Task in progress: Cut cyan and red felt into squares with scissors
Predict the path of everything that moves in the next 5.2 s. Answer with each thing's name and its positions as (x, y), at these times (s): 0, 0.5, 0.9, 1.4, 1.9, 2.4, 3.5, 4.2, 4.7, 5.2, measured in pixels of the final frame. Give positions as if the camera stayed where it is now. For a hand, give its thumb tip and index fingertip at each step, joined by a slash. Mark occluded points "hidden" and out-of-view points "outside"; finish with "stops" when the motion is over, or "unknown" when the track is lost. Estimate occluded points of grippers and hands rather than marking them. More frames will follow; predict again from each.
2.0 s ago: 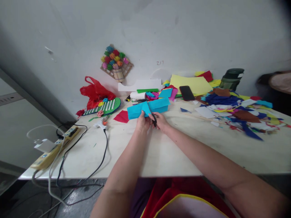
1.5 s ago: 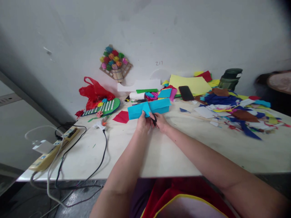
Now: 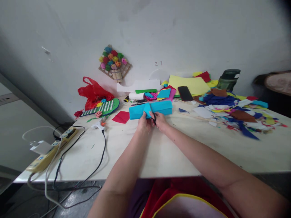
black-handled scissors: (153, 114) (154, 113) (154, 112) (154, 112) (154, 112) (153, 110) hidden (178, 111) stops
folded cyan felt: hidden (151, 110) (151, 110) (152, 111) (152, 110) (140, 114) (142, 112) (145, 111) (159, 107) (159, 107)
cyan felt piece: hidden hidden hidden hidden hidden (163, 113) (163, 113) (163, 113) (161, 116) (159, 118)
right hand: (148, 112)/(152, 118) (151, 111)/(153, 116) (151, 110)/(153, 116) (151, 110)/(154, 116) (152, 110)/(154, 116) (149, 112)/(151, 112) (167, 106)/(168, 110) (152, 112)/(157, 117) (166, 108)/(168, 110) (166, 107)/(164, 108)

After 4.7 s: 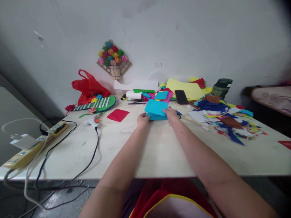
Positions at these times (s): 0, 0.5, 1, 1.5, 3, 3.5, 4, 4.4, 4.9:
folded cyan felt: (156, 108) (155, 108) (154, 111) (153, 112) (152, 114) (152, 116) stops
cyan felt piece: (158, 116) (156, 119) (153, 121) (153, 121) hidden hidden hidden hidden hidden
right hand: (163, 109)/(164, 112) (163, 108)/(161, 109) (160, 111)/(161, 111) (160, 112)/(160, 112) (159, 113)/(160, 113) (159, 115)/(161, 115) stops

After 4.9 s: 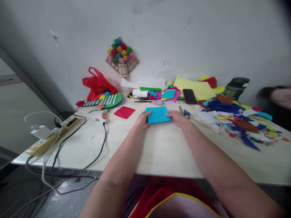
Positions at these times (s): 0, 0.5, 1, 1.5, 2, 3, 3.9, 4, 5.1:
folded cyan felt: (158, 115) (157, 114) (160, 115) (157, 115) (157, 114) (156, 114) (157, 112) (158, 112) (154, 108)
left hand: (152, 111)/(153, 108) (152, 112)/(151, 108) (154, 112)/(154, 108) (152, 112)/(152, 108) (151, 112)/(152, 109) (151, 111)/(149, 106) (144, 103)/(152, 109) (145, 103)/(151, 110) (153, 108)/(154, 106)
right hand: (164, 115)/(168, 115) (164, 113)/(167, 112) (164, 109)/(160, 110) (160, 111)/(159, 112) (167, 103)/(162, 105) (161, 108)/(159, 111) (161, 111)/(161, 111) (161, 111)/(161, 111) (160, 108)/(159, 109)

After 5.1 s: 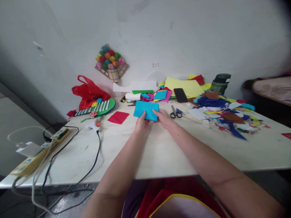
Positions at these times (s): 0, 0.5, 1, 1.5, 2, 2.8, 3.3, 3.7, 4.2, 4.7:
black-handled scissors: (175, 113) (174, 111) (173, 110) (156, 111) (145, 116) stops
folded cyan felt: (146, 111) (140, 110) (138, 109) (132, 109) (129, 109) stops
left hand: (145, 111)/(146, 109) (138, 111)/(138, 108) (137, 111)/(138, 108) (130, 111)/(131, 107) (127, 111)/(129, 107) (127, 111)/(131, 106) stops
right hand: (152, 110)/(152, 111) (172, 111)/(173, 109) (175, 113)/(175, 111) (154, 113)/(153, 109) (143, 119)/(144, 120) (142, 120)/(144, 122) (142, 122)/(143, 120) stops

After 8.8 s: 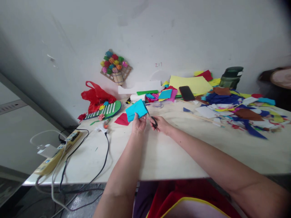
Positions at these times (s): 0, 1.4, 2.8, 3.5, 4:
right hand: (147, 119)/(149, 122) (147, 117)/(150, 122) (149, 115)/(150, 118) (150, 115)/(153, 113) unknown

